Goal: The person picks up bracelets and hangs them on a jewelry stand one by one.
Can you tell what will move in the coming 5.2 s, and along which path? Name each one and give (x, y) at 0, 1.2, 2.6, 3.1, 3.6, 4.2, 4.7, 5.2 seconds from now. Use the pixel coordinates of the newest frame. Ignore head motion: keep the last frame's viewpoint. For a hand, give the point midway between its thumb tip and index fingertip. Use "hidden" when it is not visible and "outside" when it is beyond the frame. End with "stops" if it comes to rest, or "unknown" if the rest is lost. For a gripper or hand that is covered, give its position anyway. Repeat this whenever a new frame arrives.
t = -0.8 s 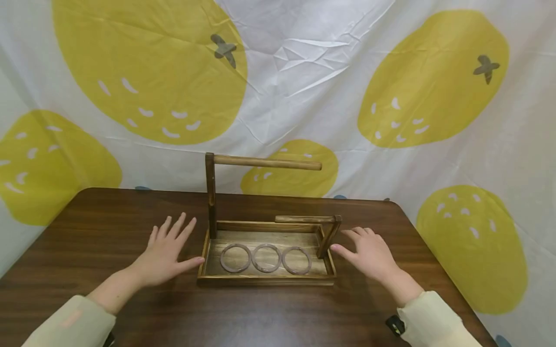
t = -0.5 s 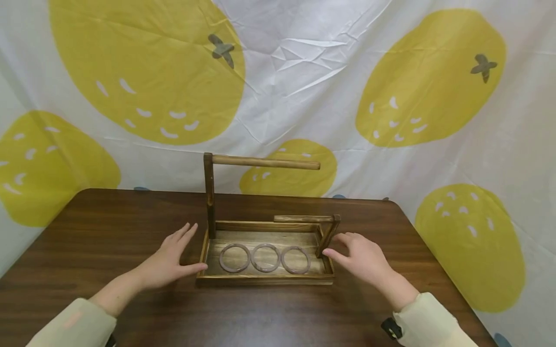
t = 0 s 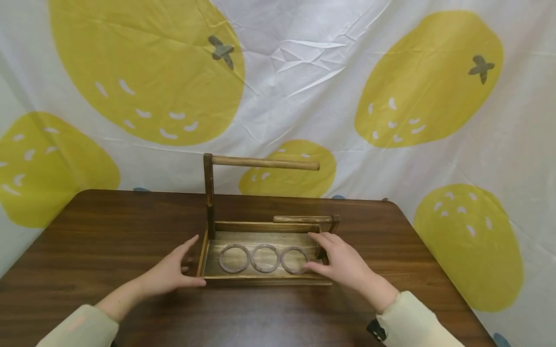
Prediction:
translucent pale purple bangle: (295, 260) (295, 260) (295, 260) (295, 258) (295, 257) (300, 256) (304, 254) (308, 248)
right hand: (308, 244) (291, 249) (290, 253) (290, 249) (291, 249) (295, 251) (299, 250) (304, 242)

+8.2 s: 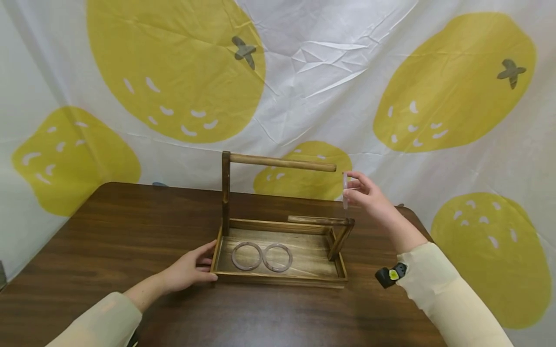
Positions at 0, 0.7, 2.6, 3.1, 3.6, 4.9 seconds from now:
translucent pale purple bangle: (345, 190) (343, 183) (331, 163) (325, 160) (319, 159) (298, 157)
right hand: (345, 181) (342, 173) (330, 156) (324, 155) (318, 154) (298, 153)

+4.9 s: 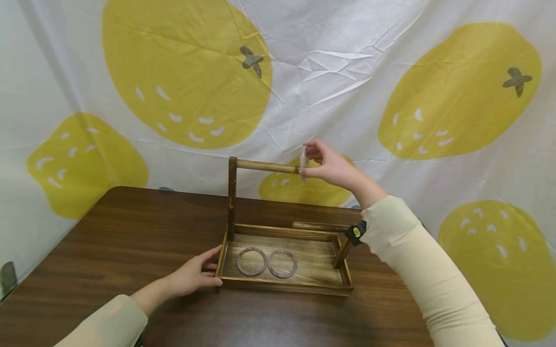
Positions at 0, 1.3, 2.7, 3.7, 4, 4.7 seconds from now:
translucent pale purple bangle: (303, 163) (281, 167) (274, 174) stops
right hand: (304, 159) (282, 162) (276, 172) (274, 172) (276, 167) (277, 175)

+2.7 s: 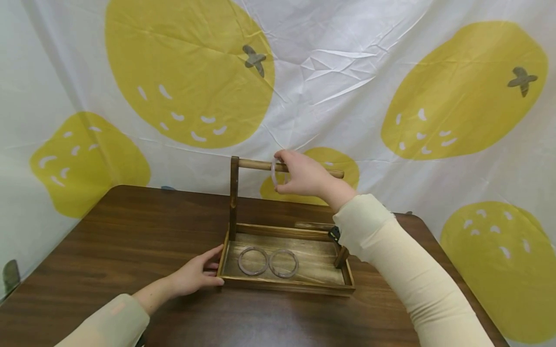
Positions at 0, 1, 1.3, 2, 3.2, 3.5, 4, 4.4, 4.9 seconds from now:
right hand: (278, 172) (276, 172) (278, 167) (279, 174) (272, 227) (271, 240) (270, 252) (274, 254) (278, 255)

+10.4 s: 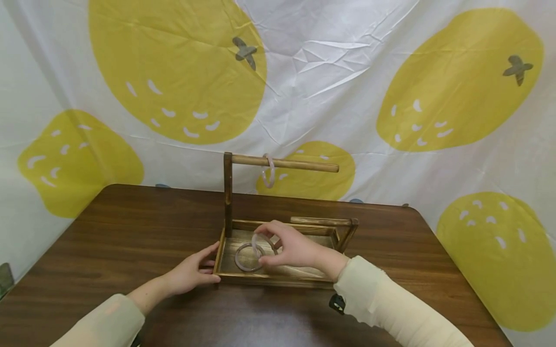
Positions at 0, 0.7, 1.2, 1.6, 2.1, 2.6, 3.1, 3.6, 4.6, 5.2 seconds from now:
translucent pale purple bangle: (263, 249) (263, 240) (271, 230) (278, 225) (288, 216) (300, 207) (315, 201) (329, 198) (341, 188) (341, 180)
right hand: (261, 243) (263, 234) (269, 224) (276, 217) (286, 208) (298, 199) (312, 192) (326, 189) (341, 179) (339, 171)

